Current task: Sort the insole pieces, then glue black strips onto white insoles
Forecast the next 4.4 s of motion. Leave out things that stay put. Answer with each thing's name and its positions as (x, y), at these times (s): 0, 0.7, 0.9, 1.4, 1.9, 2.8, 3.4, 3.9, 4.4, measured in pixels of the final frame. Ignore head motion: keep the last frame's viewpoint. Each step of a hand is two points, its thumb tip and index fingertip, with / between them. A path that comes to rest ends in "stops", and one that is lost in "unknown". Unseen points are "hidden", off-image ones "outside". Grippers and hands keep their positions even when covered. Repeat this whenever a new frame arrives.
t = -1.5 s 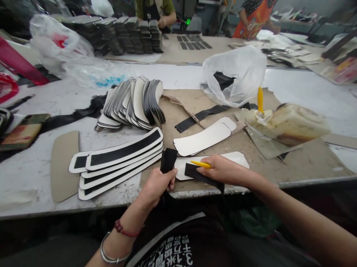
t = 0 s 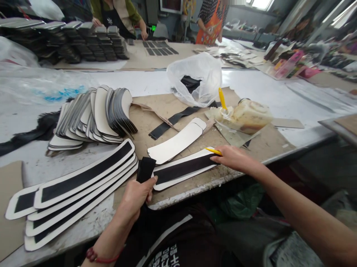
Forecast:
yellow-handled glue brush: (219, 154) (213, 148) (212, 148) (216, 145) (225, 145) (227, 170) (219, 166) (211, 164) (209, 160)
bundle of black strips: (146, 171) (150, 171) (150, 171) (152, 170) (150, 172) (114, 198) (106, 199) (101, 202) hidden
black strip: (186, 168) (185, 167) (184, 167) (186, 166) (189, 166) (180, 181) (168, 182) (163, 182) (164, 180)
white insole: (186, 168) (186, 168) (186, 168) (186, 168) (189, 166) (180, 183) (168, 183) (162, 183) (163, 182)
left hand: (159, 176)/(150, 196) (161, 176)/(154, 196) (161, 176)/(154, 196) (160, 176)/(155, 196) (160, 177)/(155, 198) (137, 198)/(122, 220) (131, 197)/(122, 210) (125, 198)/(123, 200) unknown
right hand: (213, 158)/(216, 158) (206, 155)/(214, 156) (206, 155)/(215, 158) (208, 151)/(217, 151) (211, 144)/(221, 155) (214, 163)/(217, 166) (202, 162)/(213, 171) (196, 163)/(208, 170) (196, 161)/(207, 167)

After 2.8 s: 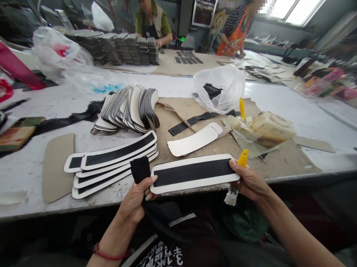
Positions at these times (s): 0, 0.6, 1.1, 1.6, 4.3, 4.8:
yellow-handled glue brush: (239, 171) (232, 166) (225, 162) (224, 159) (281, 100) (252, 107)
bundle of black strips: (141, 171) (134, 171) (129, 173) hidden hidden hidden
black strip: (194, 172) (183, 171) (179, 171) (178, 171) (123, 151) (123, 151)
white insole: (194, 173) (183, 172) (179, 171) (178, 171) (122, 151) (122, 151)
left hand: (158, 175)/(143, 191) (153, 174)/(143, 184) (147, 175)/(144, 177) unknown
right hand: (228, 161)/(230, 166) (216, 160)/(225, 170) (211, 159)/(220, 168) (211, 157)/(220, 165) (285, 90)/(272, 100) (245, 103)/(249, 107)

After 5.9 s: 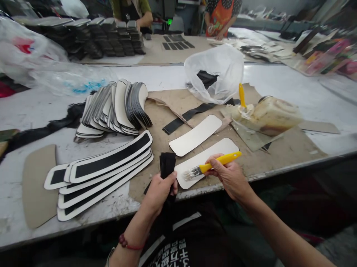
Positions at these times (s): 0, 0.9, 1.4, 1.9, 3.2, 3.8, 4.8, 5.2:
yellow-handled glue brush: (212, 165) (233, 155) (248, 147) (231, 177) (237, 186) (267, 185) (189, 163) (186, 161)
bundle of black strips: (167, 167) (168, 168) (168, 168) (166, 168) (192, 190) (214, 212) (164, 163) (164, 161)
black strip: hidden hidden hidden hidden (213, 179) (251, 178) (205, 175) (205, 173)
left hand: (179, 172)/(176, 189) (180, 173)/(177, 191) (180, 173)/(177, 191) (179, 170)/(174, 186) (213, 196)/(214, 203) (225, 223)/(222, 230) (175, 172)/(171, 182) (174, 172)/(172, 179)
right hand: (211, 158)/(209, 162) (225, 152)/(226, 155) (241, 145)/(239, 146) (221, 176)/(217, 176) (216, 176)/(221, 186) (254, 166)/(256, 174) (186, 168)/(190, 167) (183, 165)/(187, 164)

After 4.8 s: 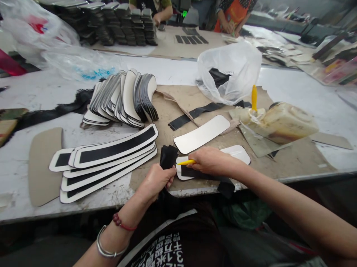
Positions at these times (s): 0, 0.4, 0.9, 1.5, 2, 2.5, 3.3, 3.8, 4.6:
yellow-handled glue brush: (193, 162) (190, 159) (193, 163) (242, 151) (238, 150) (237, 151) (263, 151) (271, 166) (220, 152)
bundle of black strips: (168, 158) (169, 156) (173, 154) (175, 155) (177, 155) (178, 155) (177, 156) (165, 161) (99, 169)
white insole: (213, 162) (213, 162) (213, 162) (213, 162) (213, 162) (213, 162) (215, 163) (215, 171) (166, 163)
black strip: (209, 175) (208, 173) (211, 175) (208, 164) (206, 163) (207, 163) (214, 163) (214, 170) (168, 161)
left hand: (178, 169)/(174, 178) (177, 168)/(175, 175) (182, 165)/(178, 175) (186, 165)/(178, 177) (190, 163)/(180, 177) (189, 163)/(180, 177) (188, 165)/(180, 177) (180, 172)/(163, 186) (119, 171)/(111, 185)
right hand: (190, 166)/(194, 166) (186, 163)/(190, 162) (194, 169)/(197, 165) (235, 157)/(238, 155) (231, 159)/(234, 155) (230, 159)/(234, 155) (247, 146)/(253, 163) (252, 158)/(254, 164) (203, 146)/(208, 149)

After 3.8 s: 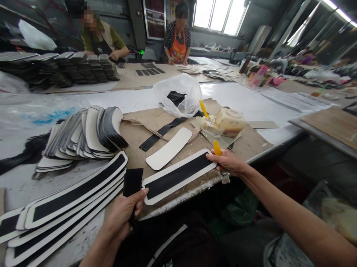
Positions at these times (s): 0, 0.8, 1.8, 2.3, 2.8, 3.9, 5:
yellow-handled glue brush: (220, 157) (180, 159) (129, 153) (174, 130) (194, 128) (174, 171) (182, 171)
bundle of black strips: (133, 183) (56, 217) outside hidden hidden (137, 184) (138, 185)
white insole: (179, 177) (132, 184) (45, 201) (51, 203) (55, 204) stops
black strip: (179, 176) (135, 182) (47, 200) (52, 202) (56, 204) stops
thin stack of white insoles: (170, 149) (170, 149) (170, 149) (170, 149) (169, 151) (178, 169) (178, 169)
left hand: (150, 188)/(136, 209) (81, 210)/(74, 231) outside unknown
right hand: (205, 156)/(211, 160) (165, 159)/(173, 160) (106, 152)/(125, 155) (156, 120)/(162, 132) (186, 127)/(191, 131) (168, 166)/(173, 169) (178, 166)/(178, 170)

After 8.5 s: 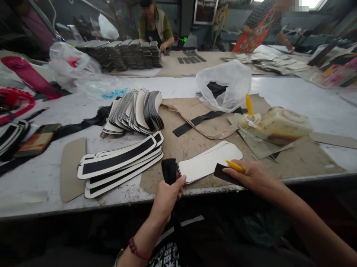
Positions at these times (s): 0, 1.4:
yellow-handled glue brush: (241, 170) (191, 160)
bundle of black strips: (170, 172) (170, 160)
black strip: (229, 176) (211, 173)
left hand: (187, 175)/(182, 181) (180, 166)/(178, 180)
right hand: (224, 168)/(229, 175) (185, 164)/(189, 164)

